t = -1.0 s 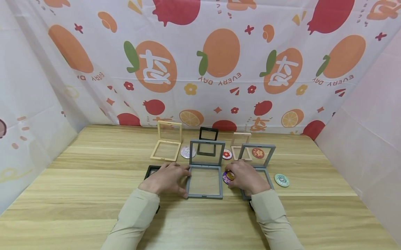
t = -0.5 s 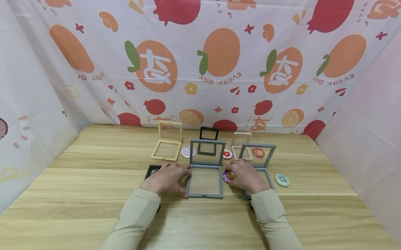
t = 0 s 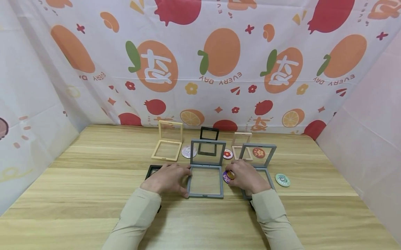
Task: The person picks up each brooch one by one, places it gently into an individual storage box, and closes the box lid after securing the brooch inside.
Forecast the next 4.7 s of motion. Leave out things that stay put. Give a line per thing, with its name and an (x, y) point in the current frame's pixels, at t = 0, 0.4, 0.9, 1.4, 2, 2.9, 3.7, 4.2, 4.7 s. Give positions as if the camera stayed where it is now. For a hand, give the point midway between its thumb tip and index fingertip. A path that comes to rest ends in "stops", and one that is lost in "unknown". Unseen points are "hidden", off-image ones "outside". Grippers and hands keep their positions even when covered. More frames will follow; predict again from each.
purple and yellow round brooch: (229, 176) (229, 176) (224, 175) (221, 176) (218, 177) (212, 178) (207, 178) stops
right hand: (217, 179) (217, 178) (212, 177) (208, 177) (207, 179) (200, 182) (194, 184) (190, 183) (194, 182)

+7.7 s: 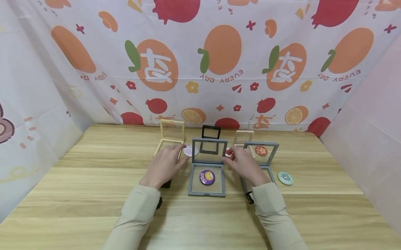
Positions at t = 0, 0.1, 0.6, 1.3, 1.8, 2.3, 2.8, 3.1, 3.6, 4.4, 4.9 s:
left hand: (176, 152) (177, 150) (179, 143) (187, 142) (186, 147) (184, 151) (183, 153) (184, 154) (186, 159) (189, 165) (189, 169)
right hand: (214, 157) (215, 154) (215, 148) (212, 146) (211, 152) (210, 153) (209, 156) (208, 158) (208, 162) (206, 168) (207, 172)

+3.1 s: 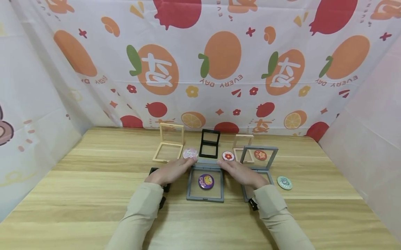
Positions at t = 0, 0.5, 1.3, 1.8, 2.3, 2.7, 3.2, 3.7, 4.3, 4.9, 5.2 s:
left hand: (183, 158) (185, 162) (189, 169) (189, 172) (188, 175) (189, 177) (189, 179) (188, 188) (186, 191) stops
right hand: (208, 162) (207, 165) (206, 172) (207, 176) (206, 177) (205, 178) (204, 180) (205, 184) (205, 188) stops

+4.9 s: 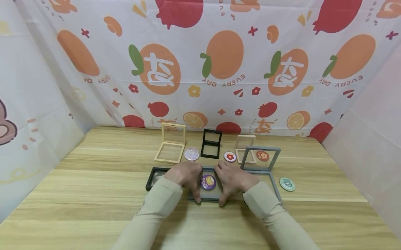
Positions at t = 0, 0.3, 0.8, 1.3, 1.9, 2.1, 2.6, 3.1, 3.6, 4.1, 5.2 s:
left hand: (187, 194) (188, 194) (187, 194) (188, 193) (189, 192) (189, 192) (189, 191) (189, 191) (204, 174) (222, 180) (233, 189)
right hand: (206, 188) (205, 189) (205, 190) (204, 190) (204, 189) (204, 188) (204, 188) (204, 187) (208, 175) (225, 173) (248, 176)

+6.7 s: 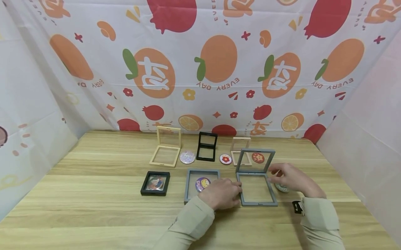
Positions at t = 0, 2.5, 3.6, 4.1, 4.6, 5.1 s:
mint green round brooch: (283, 186) (282, 183) (278, 180) (277, 180) (274, 182) (269, 183)
right hand: (258, 178) (270, 186) (266, 184) (265, 184) (262, 185) (257, 186)

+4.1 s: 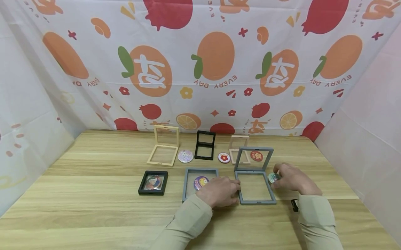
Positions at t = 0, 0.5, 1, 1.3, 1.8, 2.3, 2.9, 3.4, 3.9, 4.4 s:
mint green round brooch: (275, 178) (272, 180) (267, 181) (264, 182) (260, 182) (257, 182) (255, 182) stops
left hand: (229, 198) (228, 199) (229, 198) (229, 198) (229, 198) (229, 198) (229, 199) (229, 198) (229, 194) (226, 165)
right hand: (264, 183) (260, 184) (255, 185) (252, 186) (248, 186) (245, 186) stops

